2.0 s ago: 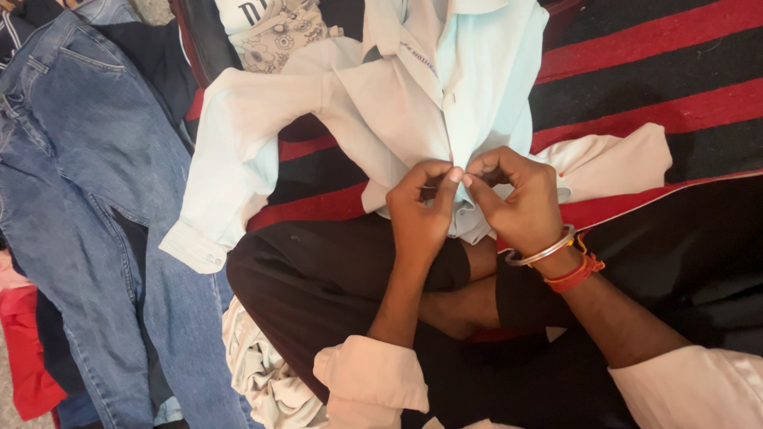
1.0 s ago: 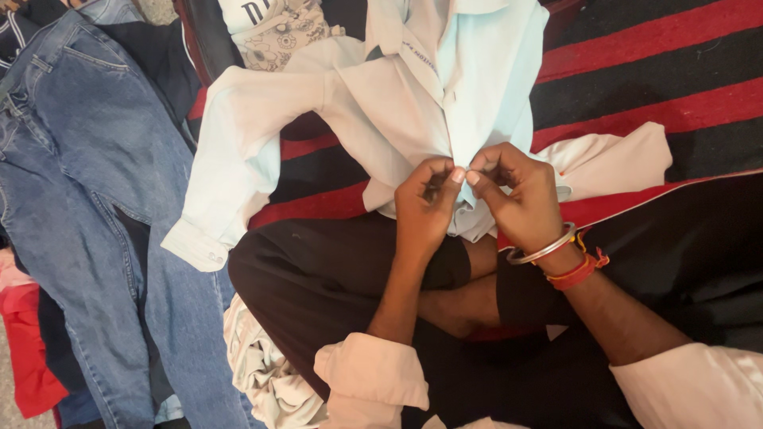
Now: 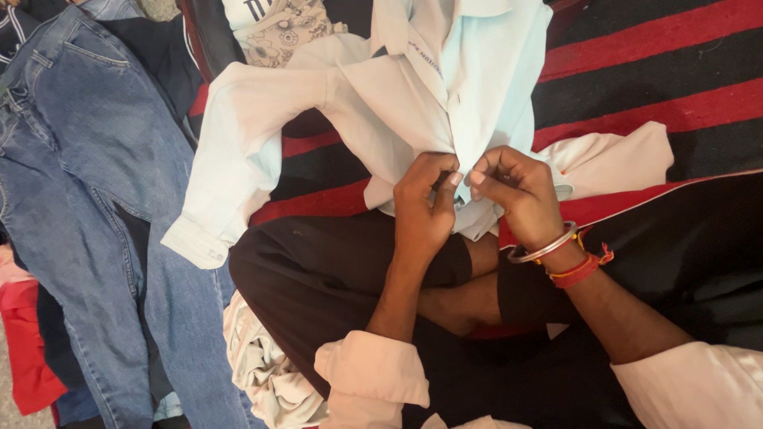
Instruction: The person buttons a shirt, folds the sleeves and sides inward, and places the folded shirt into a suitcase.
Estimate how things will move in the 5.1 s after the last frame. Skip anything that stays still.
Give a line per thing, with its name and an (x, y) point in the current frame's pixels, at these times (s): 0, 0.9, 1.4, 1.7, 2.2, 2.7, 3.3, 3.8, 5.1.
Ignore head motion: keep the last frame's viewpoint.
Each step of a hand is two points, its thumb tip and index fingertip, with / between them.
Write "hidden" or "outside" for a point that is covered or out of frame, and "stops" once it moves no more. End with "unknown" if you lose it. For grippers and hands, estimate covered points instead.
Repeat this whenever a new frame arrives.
pale blue button-up shirt: (429, 108) (431, 109) (431, 107) (430, 107) (429, 116) (424, 128) stops
left hand: (456, 173)/(457, 164) (464, 174)/(464, 169) (462, 172)/(459, 167) (461, 174)/(460, 168) (487, 225)/(492, 215) (457, 170)/(446, 159) (463, 175)/(462, 171) (462, 176)/(459, 152) (457, 179)/(457, 166)
right hand: (476, 176)/(475, 177) (476, 175)/(472, 177) (472, 179)/(471, 173) (471, 177)/(476, 170) (476, 173)/(493, 139) (489, 167)/(481, 165) (496, 163)/(499, 148) (469, 197)/(471, 166) (515, 156)/(513, 141)

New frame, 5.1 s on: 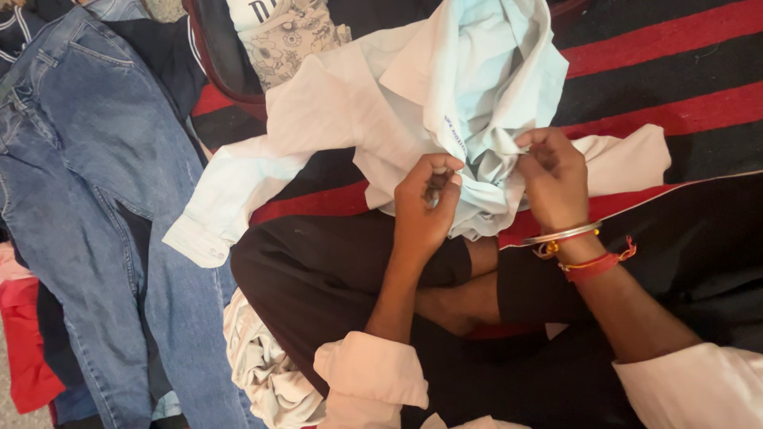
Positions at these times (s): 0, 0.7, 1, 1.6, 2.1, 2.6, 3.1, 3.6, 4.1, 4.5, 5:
left hand: (460, 178)/(460, 165) (448, 180)/(455, 168) (447, 179)/(453, 168) (457, 173)/(451, 156) (458, 171)/(461, 161) (470, 170)/(474, 159) (477, 180)/(480, 164) (477, 180)/(474, 170) (475, 179)/(474, 168) (474, 179)/(472, 166) (483, 182)/(478, 155)
right hand: (518, 156)/(516, 141) (525, 140)/(524, 134) (550, 137)/(549, 123) (502, 156)/(493, 142) (512, 162)/(513, 152) (508, 174)/(504, 156) (495, 181)/(502, 157) stops

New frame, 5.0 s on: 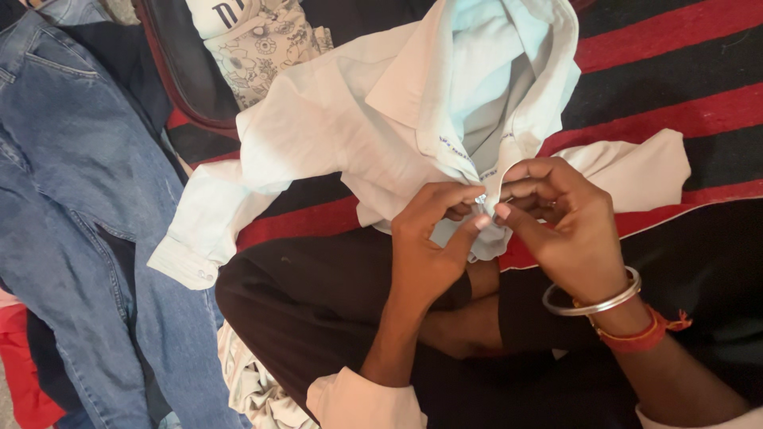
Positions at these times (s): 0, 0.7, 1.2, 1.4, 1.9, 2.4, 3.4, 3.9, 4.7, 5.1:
left hand: (487, 216)/(481, 187) (481, 210)/(482, 180) (490, 212)/(481, 182) (480, 206)/(478, 181) (472, 205)/(469, 185) (476, 211)/(475, 197) (477, 212)/(473, 201) (475, 212)/(473, 200) (477, 207)/(477, 210) (483, 210)/(474, 202)
right hand: (498, 209)/(510, 177) (500, 206)/(506, 175) (498, 204)/(504, 175) (494, 206)/(499, 178) (491, 209)/(497, 179) (486, 212)/(492, 183) (489, 213)/(493, 184) (495, 213)/(495, 185) (493, 211)/(501, 173) (506, 184)/(512, 164)

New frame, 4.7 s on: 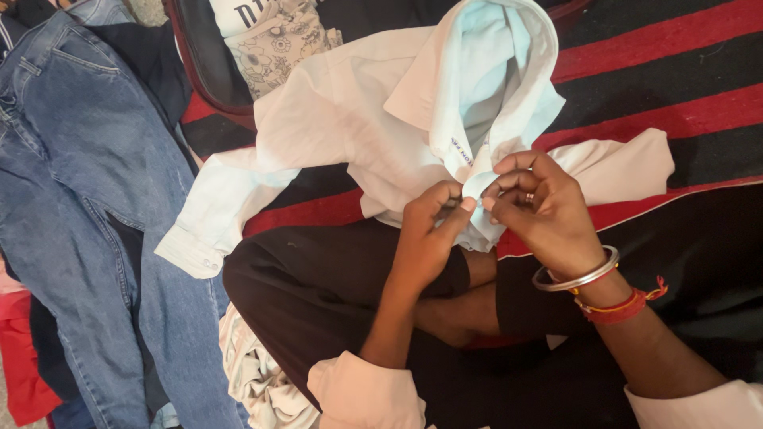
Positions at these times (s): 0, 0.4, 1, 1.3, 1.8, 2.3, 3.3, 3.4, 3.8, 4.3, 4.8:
left hand: (474, 202)/(473, 205) (478, 205)/(471, 199) (461, 187)/(443, 158) (448, 168)/(435, 146) (421, 173)/(417, 167) (415, 180)/(406, 173) (469, 187)/(463, 176) (471, 187)/(465, 176) (464, 186)/(464, 173) (469, 186)/(466, 174) (476, 196)/(472, 169)
right hand: (488, 207)/(496, 171) (500, 182)/(506, 166) (530, 160)/(524, 164) (525, 169)/(529, 185) (507, 176)/(515, 173) (528, 161)/(531, 145) (487, 186)/(494, 178) (490, 185)/(499, 176) (487, 189)/(495, 173) (485, 190)/(490, 175) (489, 191)/(489, 180)

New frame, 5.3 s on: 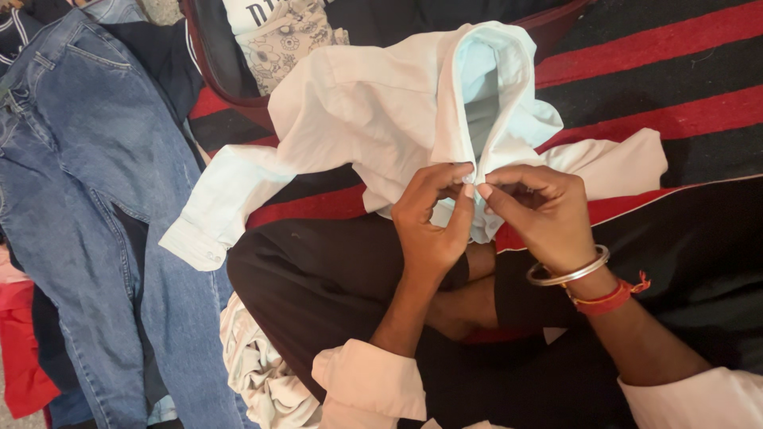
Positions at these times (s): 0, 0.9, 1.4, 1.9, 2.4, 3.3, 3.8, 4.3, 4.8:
left hand: (469, 186)/(466, 166) (470, 190)/(463, 170) (479, 195)/(472, 164) (462, 182)/(463, 165) (461, 181)/(465, 167) (471, 188)/(475, 177) (475, 190)/(477, 182) stops

